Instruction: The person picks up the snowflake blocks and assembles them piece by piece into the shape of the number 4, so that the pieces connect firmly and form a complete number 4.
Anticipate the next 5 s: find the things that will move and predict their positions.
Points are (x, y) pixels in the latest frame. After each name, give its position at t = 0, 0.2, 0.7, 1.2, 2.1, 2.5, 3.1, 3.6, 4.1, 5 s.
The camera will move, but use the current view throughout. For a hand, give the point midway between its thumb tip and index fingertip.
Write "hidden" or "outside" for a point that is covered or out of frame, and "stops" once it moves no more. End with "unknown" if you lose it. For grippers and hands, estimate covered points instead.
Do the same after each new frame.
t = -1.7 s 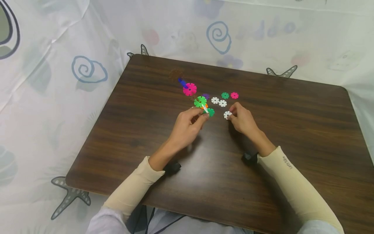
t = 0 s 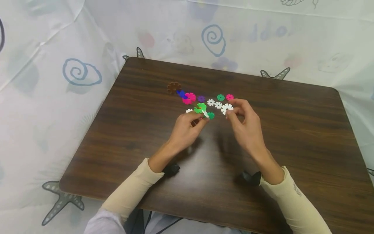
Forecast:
white snowflake block: (227, 109) (225, 110) (218, 111) (215, 113) (211, 113) stops
right hand: (223, 106) (221, 107) (214, 110) (210, 113) (213, 108) (214, 111) (208, 119) (202, 115) (201, 116) (207, 122)

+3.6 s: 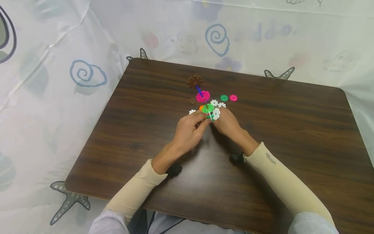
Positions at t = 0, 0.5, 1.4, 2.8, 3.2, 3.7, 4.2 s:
pink snowflake block: hidden hidden (214, 124) (223, 110) (221, 109) (220, 108) (216, 107)
right hand: (206, 116) (204, 116) (211, 122) (220, 108) (218, 109) (217, 108) (213, 107)

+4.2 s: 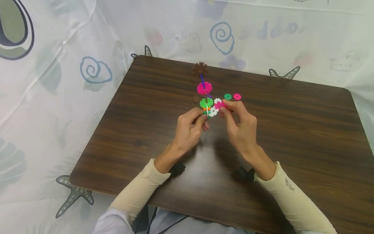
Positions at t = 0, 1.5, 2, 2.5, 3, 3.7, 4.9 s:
pink snowflake block: (237, 97) (237, 97) (237, 97) (237, 97) (237, 97) (236, 102) (232, 109)
right hand: (217, 105) (229, 100) (232, 101) (234, 99) (234, 97) (232, 101) (229, 106)

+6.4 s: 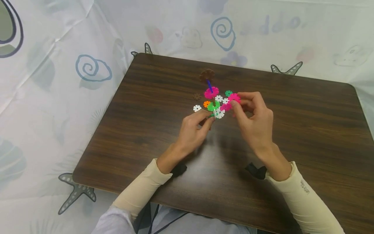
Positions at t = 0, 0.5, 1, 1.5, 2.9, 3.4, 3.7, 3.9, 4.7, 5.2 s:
multicolored snowflake block assembly: (214, 107) (211, 105) (211, 105) (208, 105) (208, 107) (204, 107) (200, 108) (200, 107) (194, 105) (193, 107)
white snowflake block: (220, 112) (217, 111) (217, 110) (214, 110) (216, 109) (206, 114) (202, 114) (203, 113) hidden hidden
pink snowflake block: (226, 107) (225, 107) (223, 106) (221, 105) (223, 103) (214, 108) (210, 108) (210, 106) (206, 102) (205, 105)
pink snowflake block: (234, 99) (235, 100) (232, 98) (229, 98) (231, 96) (222, 101) (218, 101) (217, 99) (214, 98) (213, 102)
left hand: (209, 118) (207, 116) (207, 116) (204, 115) (207, 109) (211, 108) (208, 106) (208, 105) (202, 104) (202, 108)
right hand: (230, 99) (230, 99) (228, 98) (225, 99) (228, 95) (220, 101) (215, 102) (214, 100) (233, 91) (236, 94)

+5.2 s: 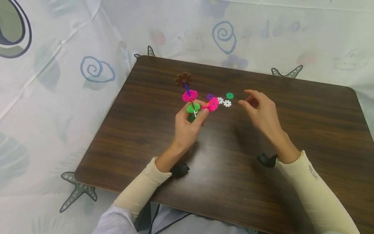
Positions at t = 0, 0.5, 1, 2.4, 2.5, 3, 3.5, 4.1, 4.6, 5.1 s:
multicolored snowflake block assembly: (193, 109) (195, 110) (195, 110) (196, 112) (196, 113) (198, 113) (200, 114) (199, 114) (197, 113) (193, 114)
pink snowflake block: (206, 107) (208, 109) (207, 109) (208, 112) (208, 112) (210, 113) (212, 115) (211, 114) (210, 112) (205, 113)
pink snowflake block: (213, 104) (215, 106) (215, 107) (216, 110) (216, 110) (217, 111) (220, 112) (218, 113) (217, 110) (212, 110)
white snowflake block: (227, 103) (227, 103) (227, 103) (230, 108) (232, 108) (233, 105) (231, 105) (226, 105) (223, 103) (217, 102)
left hand: (202, 109) (203, 111) (203, 112) (204, 115) (205, 115) (206, 116) (208, 117) (207, 116) (206, 114) (203, 115)
right hand: (237, 96) (231, 95) (226, 99) (225, 109) (227, 107) (231, 103) (229, 103) (224, 104) (220, 102) (232, 94)

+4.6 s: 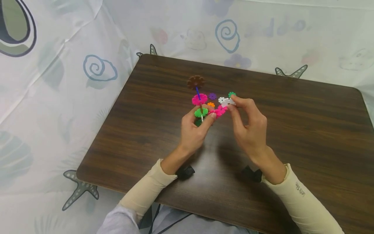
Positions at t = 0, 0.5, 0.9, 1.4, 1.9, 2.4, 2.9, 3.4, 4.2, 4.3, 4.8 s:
pink snowflake block: (214, 112) (209, 112) (207, 113) (207, 113) (208, 114) (208, 114) (206, 114) (207, 113) (207, 113) (207, 113) hidden
pink snowflake block: (221, 110) (216, 110) (213, 111) (214, 111) (214, 112) (215, 113) (213, 112) (214, 111) (214, 111) (214, 111) (214, 116)
white snowflake block: (227, 102) (222, 101) (219, 102) (219, 103) (220, 104) (221, 105) (219, 104) (218, 102) (218, 102) (218, 102) (218, 109)
right hand: (225, 102) (237, 93) (242, 93) (241, 92) (234, 94) (229, 94) (226, 96) (230, 99) stops

